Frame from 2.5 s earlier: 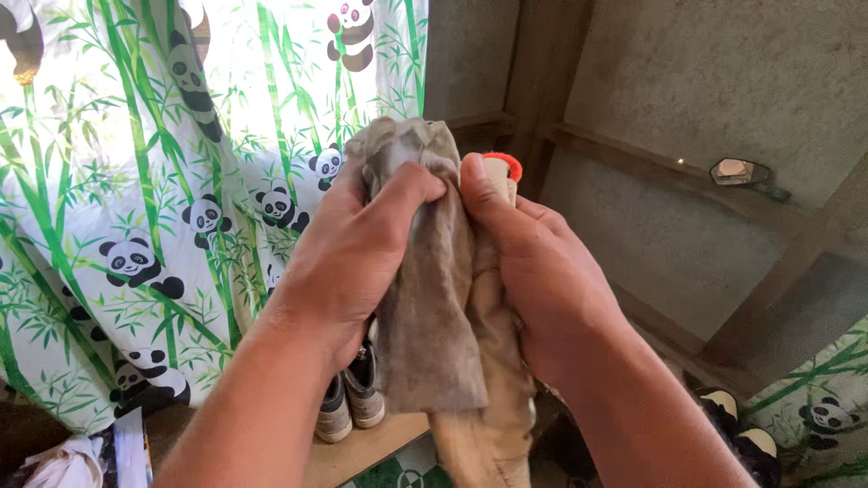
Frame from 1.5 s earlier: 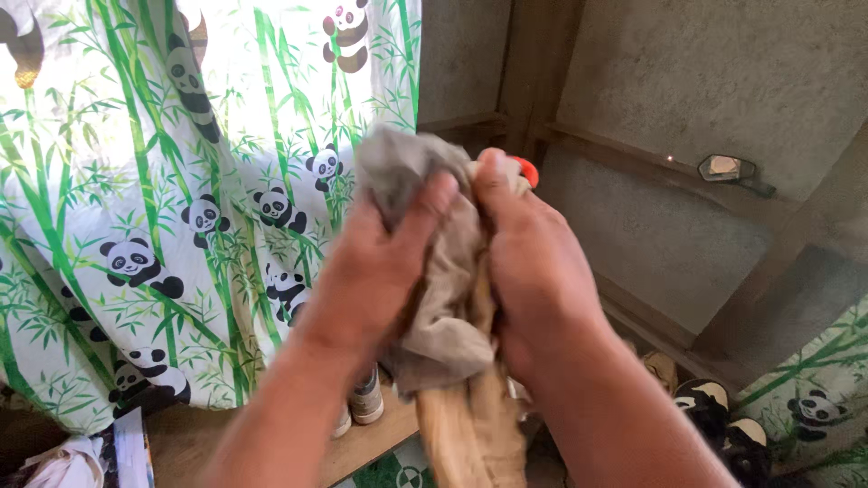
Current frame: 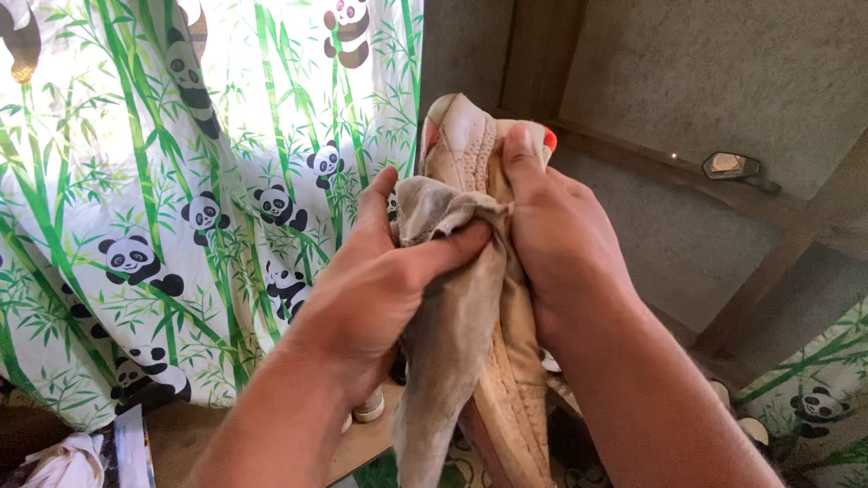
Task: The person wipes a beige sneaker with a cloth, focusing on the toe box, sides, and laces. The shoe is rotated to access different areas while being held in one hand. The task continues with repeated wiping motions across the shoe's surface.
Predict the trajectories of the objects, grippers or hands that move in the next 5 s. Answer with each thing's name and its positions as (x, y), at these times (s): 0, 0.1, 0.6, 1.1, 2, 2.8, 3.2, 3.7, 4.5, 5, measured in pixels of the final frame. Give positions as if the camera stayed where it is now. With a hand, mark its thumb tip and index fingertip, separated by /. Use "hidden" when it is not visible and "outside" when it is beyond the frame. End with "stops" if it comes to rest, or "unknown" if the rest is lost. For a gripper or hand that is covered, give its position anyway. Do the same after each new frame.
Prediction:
beige sneaker with orange heel loop: (505, 305) (502, 305) (469, 313) (474, 309) (489, 308) (488, 310) (447, 314) (463, 310) (496, 318) (481, 311)
gray cleaning cloth: (448, 298) (446, 291) (422, 260) (430, 197) (427, 215) (443, 222) (417, 198) (424, 221) (456, 251) (426, 283)
left hand: (478, 242)/(389, 191) (468, 210)/(399, 178) (375, 144)/(417, 205) (459, 217)/(452, 203) (460, 228)/(466, 203) (481, 236)/(497, 223) (428, 180)/(441, 237) (459, 238)/(472, 236) (485, 277)/(495, 278) (437, 218)/(457, 236)
right hand: (526, 120)/(478, 175) (515, 130)/(464, 170) (472, 169)/(447, 213) (495, 158)/(458, 190) (498, 141)/(466, 176) (508, 139)/(475, 168) (466, 148)/(432, 198) (485, 125)/(453, 174) (494, 192)/(489, 245) (472, 185)/(461, 243)

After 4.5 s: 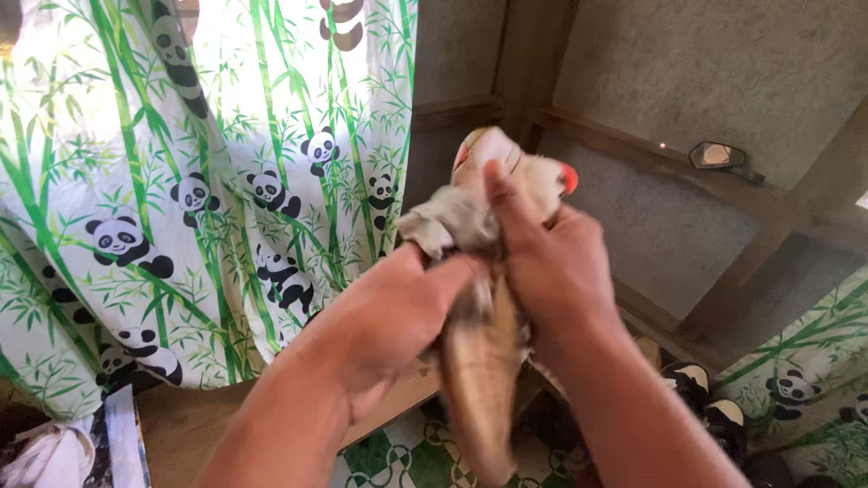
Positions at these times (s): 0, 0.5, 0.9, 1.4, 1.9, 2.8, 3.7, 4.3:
beige sneaker with orange heel loop: (494, 305) (478, 297) (454, 272) (500, 178) (471, 229) (471, 222) (474, 202) (465, 223)
gray cleaning cloth: (454, 237) (424, 270) (395, 249) (471, 254) (443, 250) (439, 248) (454, 247) (452, 262)
left hand: (484, 263)/(493, 265) (437, 203)/(455, 222) (383, 152)/(434, 180) (494, 255)/(511, 258) (440, 193)/(468, 223) (433, 195)/(463, 233) (450, 190)/(475, 226) (430, 219)/(453, 244)
right hand: (494, 178)/(487, 232) (472, 170)/(459, 229) (428, 196)/(384, 260) (519, 139)/(465, 186) (471, 192)/(455, 195) (472, 165)/(474, 173) (483, 167)/(438, 196) (478, 200)/(428, 240)

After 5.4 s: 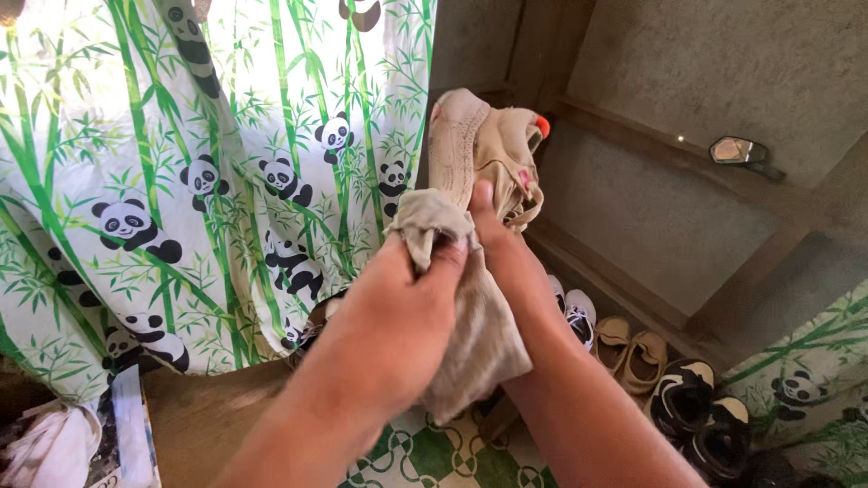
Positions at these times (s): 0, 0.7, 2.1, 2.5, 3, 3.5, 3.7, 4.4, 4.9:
beige sneaker with orange heel loop: (477, 190) (481, 173) (509, 159) (494, 186) (482, 199) (515, 215) (506, 218) (479, 227) (493, 357)
gray cleaning cloth: (461, 285) (458, 265) (462, 230) (455, 264) (426, 243) (454, 241) (439, 234) (410, 222) (425, 227)
left hand: (454, 241)/(466, 251) (468, 266)/(447, 256) (467, 222)/(460, 210) (477, 269)/(452, 234) (412, 227)/(404, 242) (493, 259)/(470, 228) (459, 241)/(465, 248) (448, 240)/(441, 239) (431, 226)/(444, 244)
right hand: (487, 177)/(433, 212) (502, 156)/(444, 192) (532, 144)/(493, 198) (501, 186)/(444, 209) (497, 192)/(469, 219) (484, 208)/(454, 208) (471, 221)/(445, 223) (439, 222)/(406, 251) (409, 307)/(413, 255)

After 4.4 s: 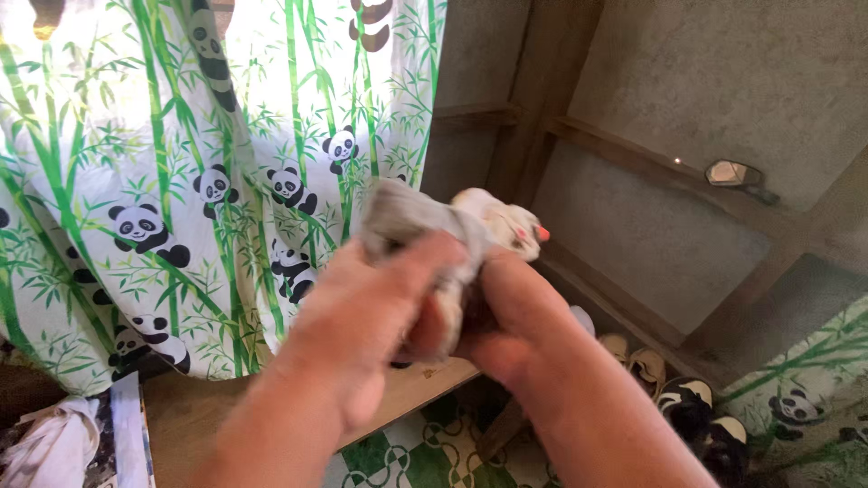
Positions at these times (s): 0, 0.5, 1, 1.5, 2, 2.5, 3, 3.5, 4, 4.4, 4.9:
beige sneaker with orange heel loop: (486, 237) (499, 361) (460, 357) (455, 342) (470, 322) (480, 319) (477, 344) (476, 340) (479, 356) (480, 351) (487, 329)
gray cleaning cloth: (420, 230) (435, 236) (473, 189) (460, 182) (437, 183) (465, 168) (488, 176) (481, 169) (494, 238) (499, 210) (493, 152)
left hand: (458, 248)/(449, 248) (441, 234)/(453, 252) (501, 207)/(470, 164) (470, 168)/(467, 155) (459, 167)/(471, 189) (469, 82)/(487, 116) (526, 165)/(509, 150) (511, 144)/(513, 154) (493, 171)/(470, 170) (489, 151)/(481, 157) (500, 125)/(519, 135)
right hand: (447, 232)/(415, 259) (420, 311)/(422, 263) (477, 247)/(460, 215) (468, 230)/(449, 216) (527, 156)/(483, 200) (533, 156)/(490, 216) (532, 167)/(485, 207) (533, 181)/(502, 231) (479, 218)/(486, 185) (502, 198)/(498, 185) (564, 138)/(530, 205)

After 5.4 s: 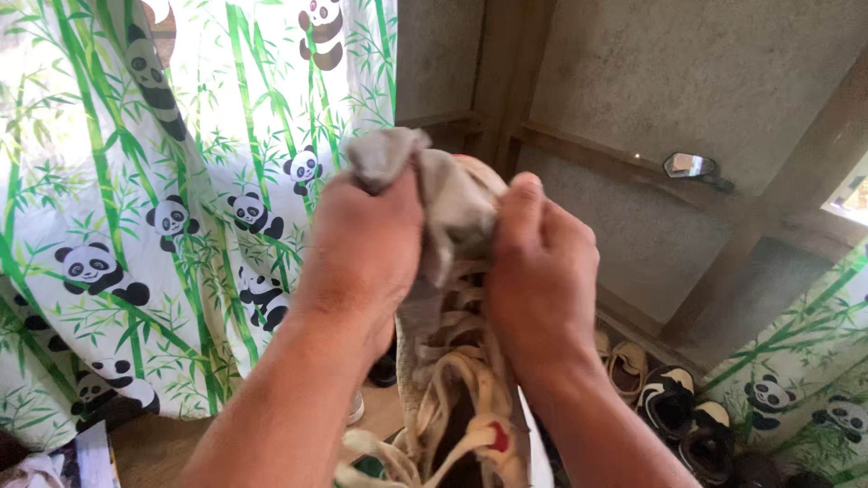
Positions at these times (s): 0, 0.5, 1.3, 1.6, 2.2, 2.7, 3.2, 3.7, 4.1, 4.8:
beige sneaker with orange heel loop: (456, 336) (467, 354) (481, 341) (443, 374) (483, 338) (487, 359) (531, 307) (484, 296) (487, 312) (534, 291)
gray cleaning cloth: (434, 197) (457, 240) (438, 262) (442, 246) (429, 245) (484, 271) (469, 266) (449, 241) (445, 211) (485, 235)
left hand: (411, 156)/(445, 189) (429, 190)/(454, 206) (432, 228)/(448, 260) (431, 155)/(438, 200) (419, 219)/(434, 262) (465, 229)/(452, 226) (441, 262)/(464, 276) (393, 186)/(387, 196) (438, 168)/(400, 183) (484, 255)/(481, 239)
right hand: (525, 172)/(494, 238) (545, 211)/(497, 245) (535, 241)/(534, 235) (499, 213)/(476, 260) (560, 163)/(500, 199) (517, 184)/(462, 235) (606, 145)/(538, 184) (504, 240)/(465, 251) (516, 238)/(472, 249) (542, 225)/(507, 235)

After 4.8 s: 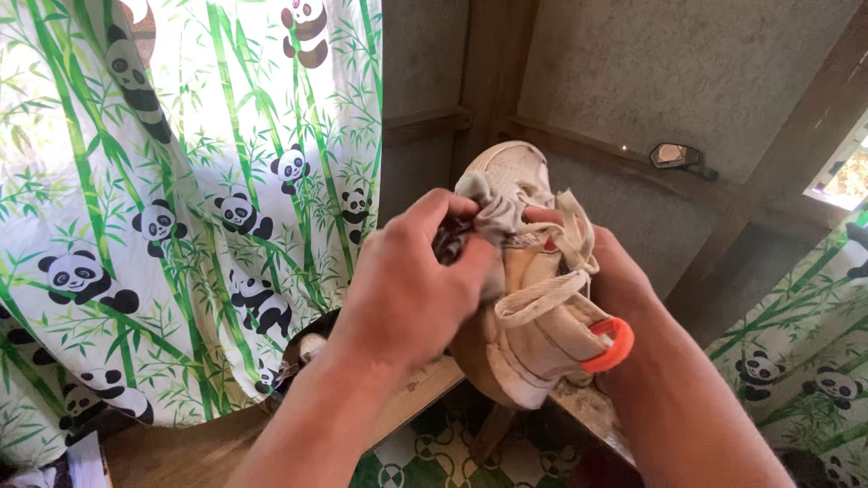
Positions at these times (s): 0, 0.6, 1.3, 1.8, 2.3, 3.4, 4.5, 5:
beige sneaker with orange heel loop: (532, 278) (492, 282) (499, 291) (500, 299) (504, 296) (527, 288) (521, 273) (515, 246)
gray cleaning cloth: (481, 224) (450, 208) (464, 207) (475, 229) (474, 214) (496, 253) (527, 316) (521, 274)
left hand: (481, 243)/(478, 229) (455, 211)/(434, 210) (472, 215)/(449, 184) (470, 239)/(451, 246) (471, 227)/(447, 224) (535, 262)/(459, 212) (528, 350)/(493, 278) (511, 278)/(502, 261)
right hand: (537, 213)/(502, 224) (563, 238)/(531, 253) (500, 175)/(441, 220) (528, 196)/(461, 236) (523, 180)/(464, 224) (535, 184)/(508, 245) (537, 191)/(504, 243) (531, 182)/(485, 229)

